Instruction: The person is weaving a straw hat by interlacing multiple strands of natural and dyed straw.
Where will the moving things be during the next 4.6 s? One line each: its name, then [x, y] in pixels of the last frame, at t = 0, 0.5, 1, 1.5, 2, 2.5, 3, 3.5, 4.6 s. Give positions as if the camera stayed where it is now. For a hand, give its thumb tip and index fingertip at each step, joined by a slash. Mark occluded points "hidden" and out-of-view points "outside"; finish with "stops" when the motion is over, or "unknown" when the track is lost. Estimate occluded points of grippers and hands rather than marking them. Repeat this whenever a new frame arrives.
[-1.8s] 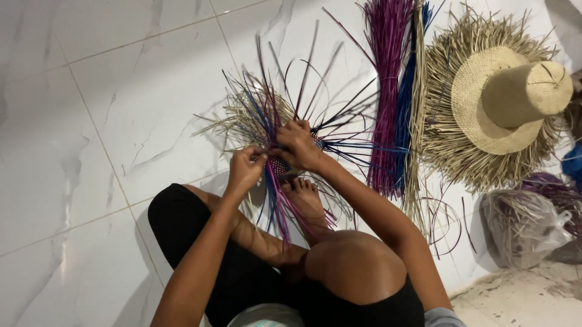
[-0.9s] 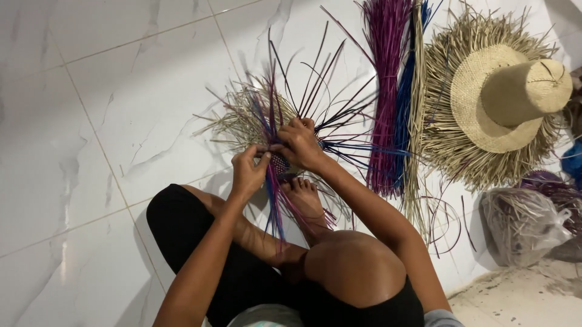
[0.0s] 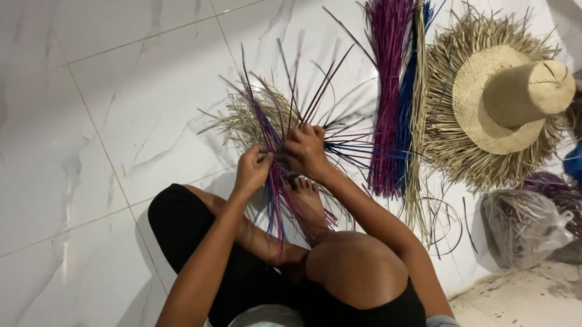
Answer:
right hand: [276, 156]/[282, 153] [277, 149]/[285, 147] [279, 147]/[285, 148] [286, 158]/[284, 156] [281, 144]/[287, 140] [279, 148]/[287, 144] [287, 157]/[286, 154] [282, 152]/[280, 143] [284, 148]/[283, 149]

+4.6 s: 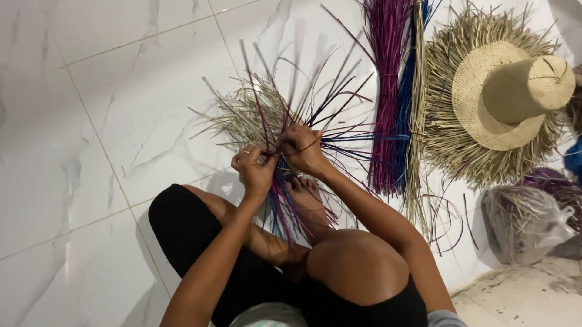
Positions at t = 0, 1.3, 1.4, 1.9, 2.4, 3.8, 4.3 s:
left hand: [277, 157]/[270, 155] [266, 158]/[259, 157] [265, 159]/[259, 155] [264, 154]/[258, 154] [263, 155]/[261, 149] stops
right hand: [282, 147]/[281, 147] [278, 159]/[282, 167] [275, 159]/[278, 167] [279, 156]/[279, 161] [279, 155]/[279, 162] [263, 147]/[271, 143] [271, 154]/[274, 150]

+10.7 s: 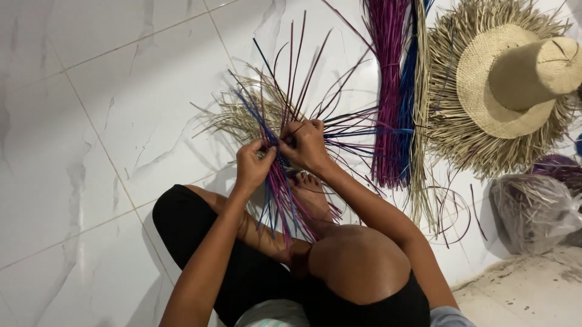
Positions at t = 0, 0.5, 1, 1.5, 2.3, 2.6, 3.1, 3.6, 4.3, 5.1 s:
left hand: [273, 147]/[275, 146] [271, 149]/[270, 151] [272, 148]/[267, 153] [276, 151]/[272, 154] [275, 149]/[270, 154] [275, 148]/[274, 151] [273, 150]/[270, 151] [277, 148]/[271, 152] [267, 145]/[269, 149] [280, 150]/[279, 160]
right hand: [278, 145]/[283, 139] [282, 153]/[279, 151] [279, 155]/[277, 156] [276, 142]/[279, 143] [281, 147]/[281, 138] [282, 145]/[281, 139] [280, 147]/[277, 138] [283, 161]/[281, 155] [328, 214]/[317, 212] [281, 158]/[281, 146]

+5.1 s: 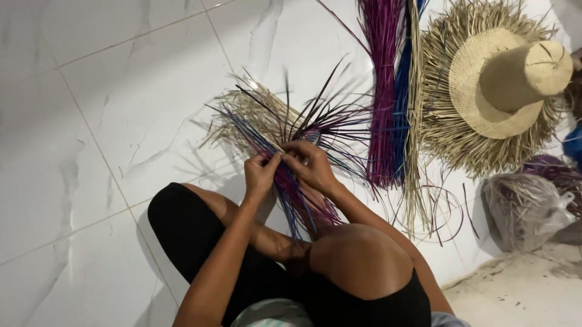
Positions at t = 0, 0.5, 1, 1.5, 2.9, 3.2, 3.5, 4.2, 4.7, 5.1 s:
left hand: [279, 152]/[278, 162] [285, 154]/[282, 165] [284, 150]/[279, 158] [291, 149]/[284, 163] [275, 159]/[265, 167] [283, 165]/[267, 178] [279, 164]/[276, 168] [270, 171]/[266, 167] [267, 159]/[267, 155] [270, 160]/[271, 156]
right hand: [281, 160]/[281, 147] [278, 162]/[278, 158] [288, 169]/[292, 172] [285, 169]/[291, 167] [284, 174]/[283, 167] [286, 173]/[284, 170] [288, 172]/[286, 168] [287, 164]/[287, 162] [288, 156]/[283, 149] [278, 161]/[274, 154]

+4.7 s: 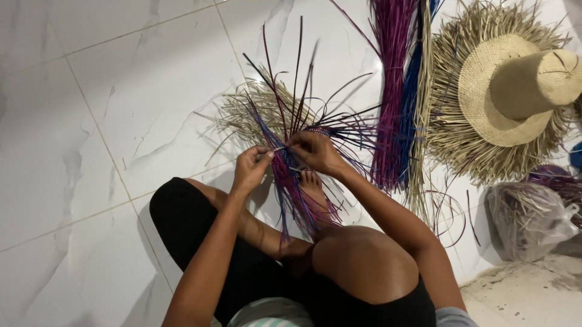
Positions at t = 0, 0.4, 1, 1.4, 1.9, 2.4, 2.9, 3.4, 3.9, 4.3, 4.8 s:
left hand: [272, 154]/[272, 151] [275, 156]/[275, 152] [272, 155]/[274, 153] [276, 156]/[277, 154] [275, 152]/[274, 152] [275, 152]/[278, 150] [280, 154]/[280, 150] [278, 151]/[279, 151] [282, 154]/[280, 153] [284, 152]/[283, 156] [284, 155]/[282, 160]
right hand: [293, 152]/[289, 145] [283, 157]/[279, 150] [273, 152]/[284, 146] [276, 152]/[282, 144] [276, 145]/[280, 141] [282, 153]/[286, 150] [280, 148]/[287, 140] [280, 153]/[292, 148] [281, 145]/[289, 141] [282, 150]/[291, 146] [295, 158]/[292, 155]

